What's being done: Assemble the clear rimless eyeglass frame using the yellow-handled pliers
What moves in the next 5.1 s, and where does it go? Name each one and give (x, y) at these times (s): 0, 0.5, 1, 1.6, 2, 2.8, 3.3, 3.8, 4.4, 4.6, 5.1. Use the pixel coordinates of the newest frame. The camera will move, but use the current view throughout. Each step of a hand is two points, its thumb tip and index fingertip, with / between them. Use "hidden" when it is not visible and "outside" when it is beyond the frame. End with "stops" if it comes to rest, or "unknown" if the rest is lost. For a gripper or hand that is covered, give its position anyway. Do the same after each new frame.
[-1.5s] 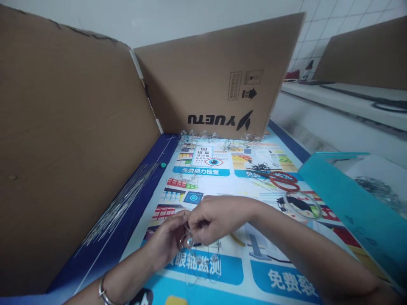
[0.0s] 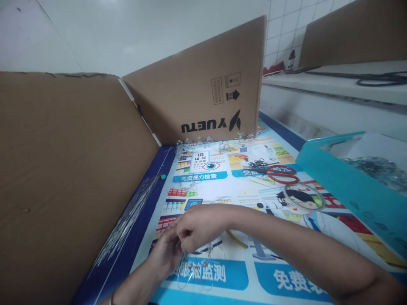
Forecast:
clear rimless frame assembly: (189, 262) (187, 243) (185, 233) (182, 226) (182, 216) (186, 219) (183, 230) (180, 235) (178, 238) (178, 239) (182, 235)
left hand: (189, 228)/(187, 228) (183, 221)/(186, 224) (179, 230)/(181, 211) (188, 262)/(190, 249) (187, 229)/(186, 212) (187, 241)/(195, 224) (175, 267)/(184, 267) (168, 239)/(164, 242) (165, 238)/(165, 240) (164, 243)/(166, 244) (170, 235)/(175, 234)
right hand: (189, 249)/(195, 246) (190, 236)/(195, 237) (187, 222)/(190, 227) (181, 209)/(186, 213) (177, 199)/(186, 204) (181, 202)/(187, 207) (182, 214)/(188, 219) (180, 220)/(184, 225) (175, 227)/(180, 230) (175, 227)/(179, 230) (178, 223)/(180, 227)

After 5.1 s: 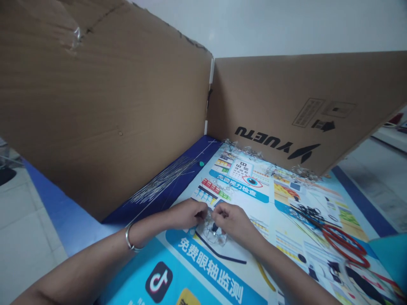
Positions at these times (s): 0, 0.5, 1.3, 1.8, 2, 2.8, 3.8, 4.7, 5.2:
left hand: (199, 220)/(203, 222) (199, 218)/(204, 222) (200, 220)/(204, 222) (201, 222)/(202, 222) (202, 222)/(202, 222) (203, 222)/(202, 222) (199, 220)/(205, 216) (200, 221)/(210, 216) (203, 223)/(212, 216)
right hand: (214, 217)/(215, 221) (214, 215)/(215, 220) (223, 202)/(223, 212) (241, 210)/(238, 214) (249, 213)/(245, 215) (245, 212)/(241, 214) (228, 218)/(217, 212) (224, 223)/(216, 208) (229, 231)/(223, 204)

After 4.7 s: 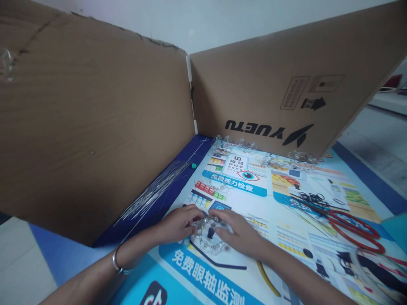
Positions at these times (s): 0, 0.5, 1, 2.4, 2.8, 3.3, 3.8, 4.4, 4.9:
left hand: (193, 229)/(203, 223) (196, 231)/(204, 222) (196, 234)/(205, 225) (197, 233)/(209, 217) (197, 233)/(208, 217) (196, 240)/(211, 217) (196, 241)/(210, 217) (196, 243)/(210, 218) (194, 222)/(202, 211)
right hand: (217, 229)/(207, 213) (223, 236)/(216, 207) (226, 245)/(214, 216) (227, 240)/(209, 213) (225, 241)/(209, 213) (222, 243)/(211, 214) (223, 243)/(213, 212) (229, 244)/(216, 212) (254, 224)/(252, 220)

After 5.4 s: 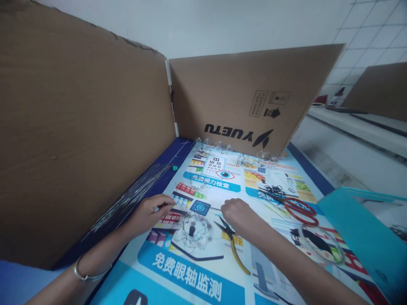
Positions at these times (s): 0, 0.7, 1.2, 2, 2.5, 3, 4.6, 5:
thin metal wire: (213, 208) (208, 207) (221, 201) (230, 194) (240, 191) (240, 188) (226, 190) (211, 183)
left hand: (171, 205)/(175, 206) (169, 203)/(173, 205) (209, 202)/(213, 201) (214, 197)/(219, 203) (232, 191)/(235, 198) (237, 189)/(235, 189) (229, 189)/(226, 191) (206, 174)/(204, 176)
right hand: (233, 217)/(229, 218) (234, 211)/(228, 212) (235, 202)/(225, 203) (234, 205)/(231, 199) (243, 197)/(238, 188) unknown

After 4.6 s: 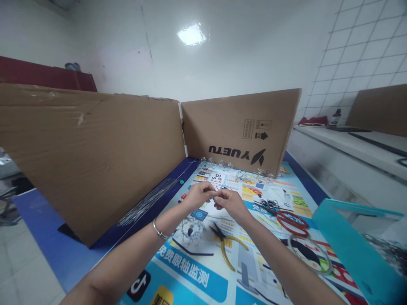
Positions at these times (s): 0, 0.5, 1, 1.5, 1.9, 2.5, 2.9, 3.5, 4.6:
yellow-handled pliers: (225, 240) (223, 237) (227, 231) (227, 221) (221, 207) stops
thin metal wire: (214, 194) (204, 189) (199, 191) (200, 194) (199, 195) (201, 197) (201, 198) (200, 198) (199, 195)
left hand: (216, 194)/(214, 195) (201, 182)/(199, 183) (199, 182)/(197, 185) (202, 185)/(199, 189) (202, 184)/(200, 190) (204, 186)/(202, 192) (204, 188)/(202, 193) (204, 187)/(202, 192) (200, 188)/(200, 194)

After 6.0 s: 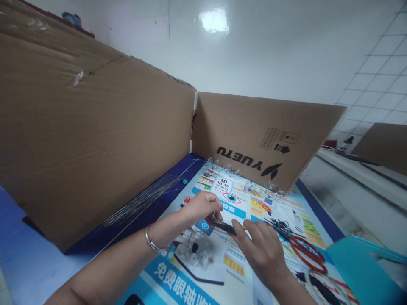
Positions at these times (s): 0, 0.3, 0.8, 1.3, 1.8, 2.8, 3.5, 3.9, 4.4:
yellow-handled pliers: (231, 230) (231, 230) (233, 233) (230, 235) (229, 235) (232, 233) (230, 247) stops
thin metal wire: (218, 217) (218, 213) (219, 213) (218, 219) (215, 214) hidden (221, 217) (218, 219) (214, 226)
left hand: (224, 207)/(222, 212) (224, 205)/(221, 213) (223, 206)/(222, 215) (221, 211)/(222, 220) (214, 207)/(218, 212) (224, 221)/(222, 226) (220, 215)/(218, 217) (216, 214)/(215, 215) (200, 234)/(207, 224)
right hand: (238, 232)/(234, 223) (232, 232)/(233, 225) (230, 234)/(231, 228) (228, 236)/(229, 230) (227, 237)/(229, 229) (224, 227)/(222, 225) (220, 222)/(221, 223) (222, 222)/(220, 225) (218, 225)/(216, 229)

